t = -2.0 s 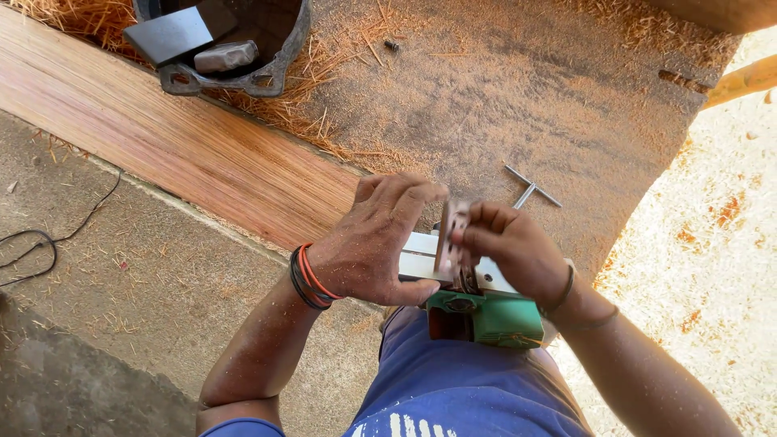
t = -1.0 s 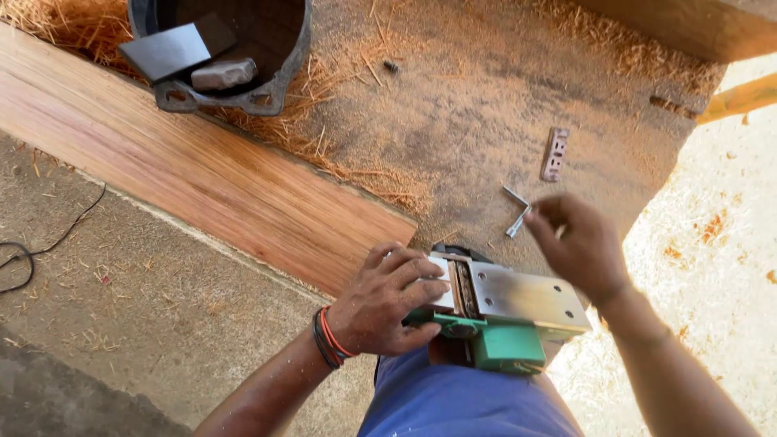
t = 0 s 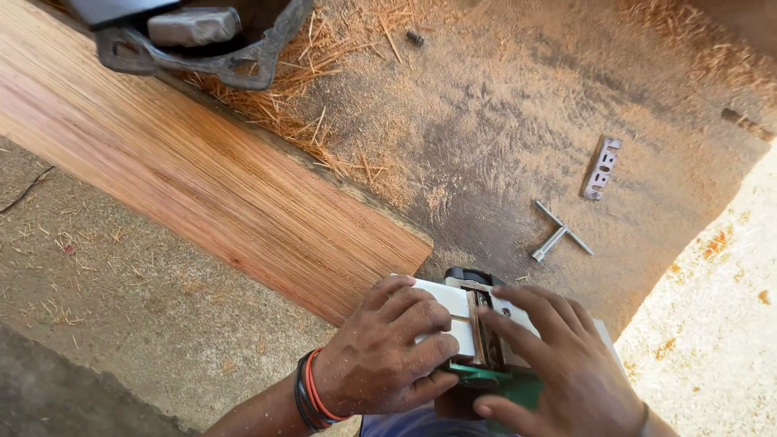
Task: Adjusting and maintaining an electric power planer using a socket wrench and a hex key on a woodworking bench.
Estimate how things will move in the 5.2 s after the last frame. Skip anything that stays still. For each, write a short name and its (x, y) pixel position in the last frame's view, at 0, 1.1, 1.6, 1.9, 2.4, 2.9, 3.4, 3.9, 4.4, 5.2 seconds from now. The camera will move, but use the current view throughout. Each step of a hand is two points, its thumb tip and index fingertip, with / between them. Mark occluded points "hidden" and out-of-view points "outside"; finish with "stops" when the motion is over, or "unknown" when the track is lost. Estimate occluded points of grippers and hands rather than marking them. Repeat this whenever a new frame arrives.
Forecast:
green electric power planer: (495, 354) (488, 337) (487, 347) (487, 352) (488, 347) (490, 352) stops
left hand: (452, 385)/(444, 354) (445, 369)/(466, 355) (447, 382)/(467, 361) (446, 377)/(467, 358) (447, 382)/(469, 360) (445, 365)/(456, 348) (445, 367)/(456, 341) (444, 368)/(457, 339) (446, 371)/(460, 337) (453, 369)/(478, 336)
right hand: (478, 399)/(484, 309) (456, 425)/(472, 332) (458, 426)/(472, 288) outside/(478, 340) (469, 435)/(482, 283) (550, 297)/(554, 266) (479, 348)/(464, 274) (483, 349)/(474, 260) (481, 351)/(471, 252) (486, 356)/(469, 258)

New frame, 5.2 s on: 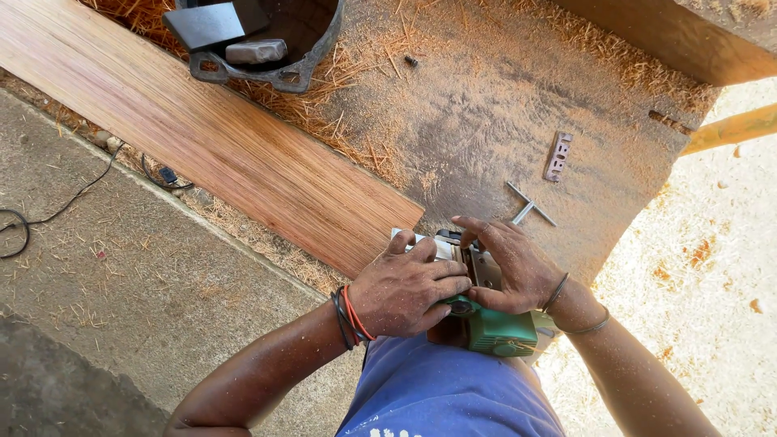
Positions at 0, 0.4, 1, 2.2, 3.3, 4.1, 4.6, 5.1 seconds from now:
green electric power planer: (477, 295) (477, 294) (485, 293) (488, 294) (487, 288) (484, 277) (481, 279) (477, 279)
slotted metal blade plate: (557, 157) (557, 157) (557, 157) (557, 157) (557, 157) (562, 152) (430, 80) (422, 80)
left hand: (445, 310)/(466, 280) (442, 315)/(461, 287) (446, 313)/(465, 284) (447, 320)/(467, 288) (444, 312)/(463, 279) (452, 300)/(463, 273) (452, 301)/(462, 281) (438, 294)/(466, 278)
right hand: (473, 297)/(458, 216) (473, 293)/(466, 215) (482, 295)/(451, 223) (502, 291)/(493, 216) (554, 203)/(562, 190) (563, 151)/(587, 142) (445, 80)/(441, 81) (512, 157)/(519, 146)

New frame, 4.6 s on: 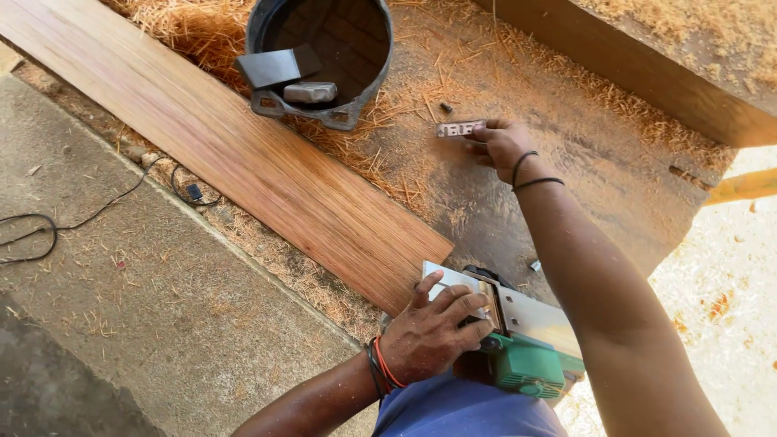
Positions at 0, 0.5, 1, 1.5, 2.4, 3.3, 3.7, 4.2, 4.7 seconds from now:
T-handle socket wrench: (537, 263) (537, 263) (537, 263) (537, 263) (528, 260) (510, 280) stops
left hand: (474, 344)/(486, 325) (461, 336)/(490, 323) (474, 345)/(489, 318) (466, 349)/(491, 329) (462, 345)/(496, 320) (464, 342)/(491, 322) stops
right hand: (475, 129)/(471, 128) (538, 209)/(544, 198) (499, 373)/(489, 310) (493, 385)/(489, 304) (527, 243)/(537, 242) (516, 265)/(518, 254) (496, 265)/(494, 261) (499, 269)/(503, 282) (500, 272)/(507, 268)

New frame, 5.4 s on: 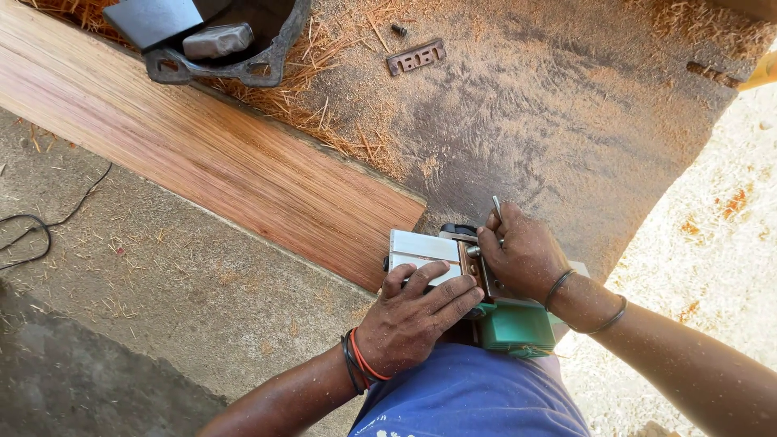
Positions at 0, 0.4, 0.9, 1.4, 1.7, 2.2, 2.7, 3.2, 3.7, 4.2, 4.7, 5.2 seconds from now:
T-handle socket wrench: (493, 237) (499, 241) (513, 240) (504, 239) (505, 237) (503, 238) (495, 246) (507, 255) (501, 260) (495, 258) (487, 254) (495, 259)
right hand: (484, 229)/(498, 229) (490, 233)/(502, 221) (507, 248)/(501, 235) (520, 255)/(507, 245) (515, 260)/(510, 248) (512, 219)/(505, 192) (499, 243)/(493, 240) (514, 252)/(503, 237) (498, 253)/(501, 266) (504, 251)/(504, 266) (479, 250)/(492, 254) (474, 256)/(491, 243)

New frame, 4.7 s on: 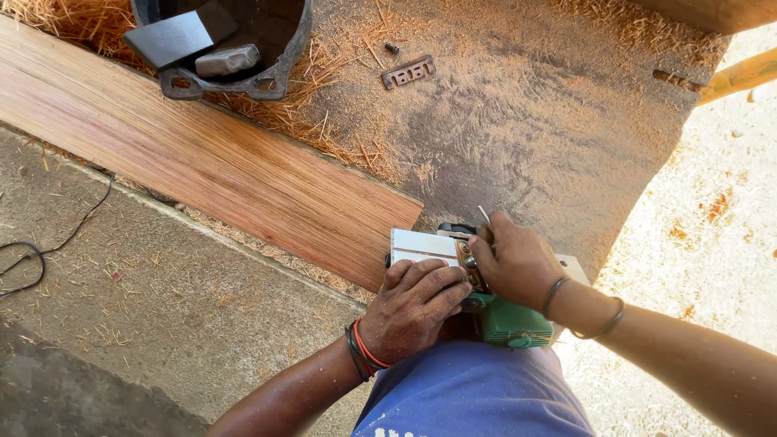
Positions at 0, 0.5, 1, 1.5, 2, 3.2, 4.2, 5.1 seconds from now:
T-handle socket wrench: (486, 243) (488, 245) (484, 247) (483, 247) (498, 252) (494, 247) (497, 247) (498, 256)
right hand: (478, 244)/(490, 248) (474, 249)/(489, 235) (478, 247)/(490, 238) (478, 246)/(487, 237) (497, 257)/(500, 246) (499, 246)/(484, 235) (519, 269)/(485, 266) (516, 270)/(494, 259)

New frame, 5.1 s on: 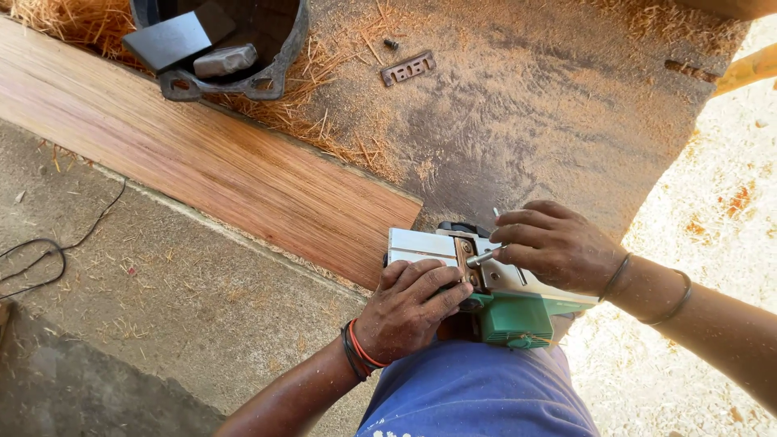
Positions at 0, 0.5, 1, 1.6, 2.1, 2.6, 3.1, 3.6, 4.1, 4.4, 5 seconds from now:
T-handle socket wrench: (497, 251) (509, 261) (504, 265) (498, 266) (497, 263) (482, 255) (495, 258) (499, 254) (496, 255) (503, 252) (503, 160)
right hand: (516, 265)/(492, 254) (517, 260)/(513, 241) (497, 252)/(507, 273) (507, 262)/(497, 268) (487, 255)/(497, 245) (478, 256)/(498, 251) (511, 268)/(481, 262) (511, 269)/(495, 216) (519, 263)/(496, 261) (513, 260)/(503, 237) (513, 165)/(519, 147)

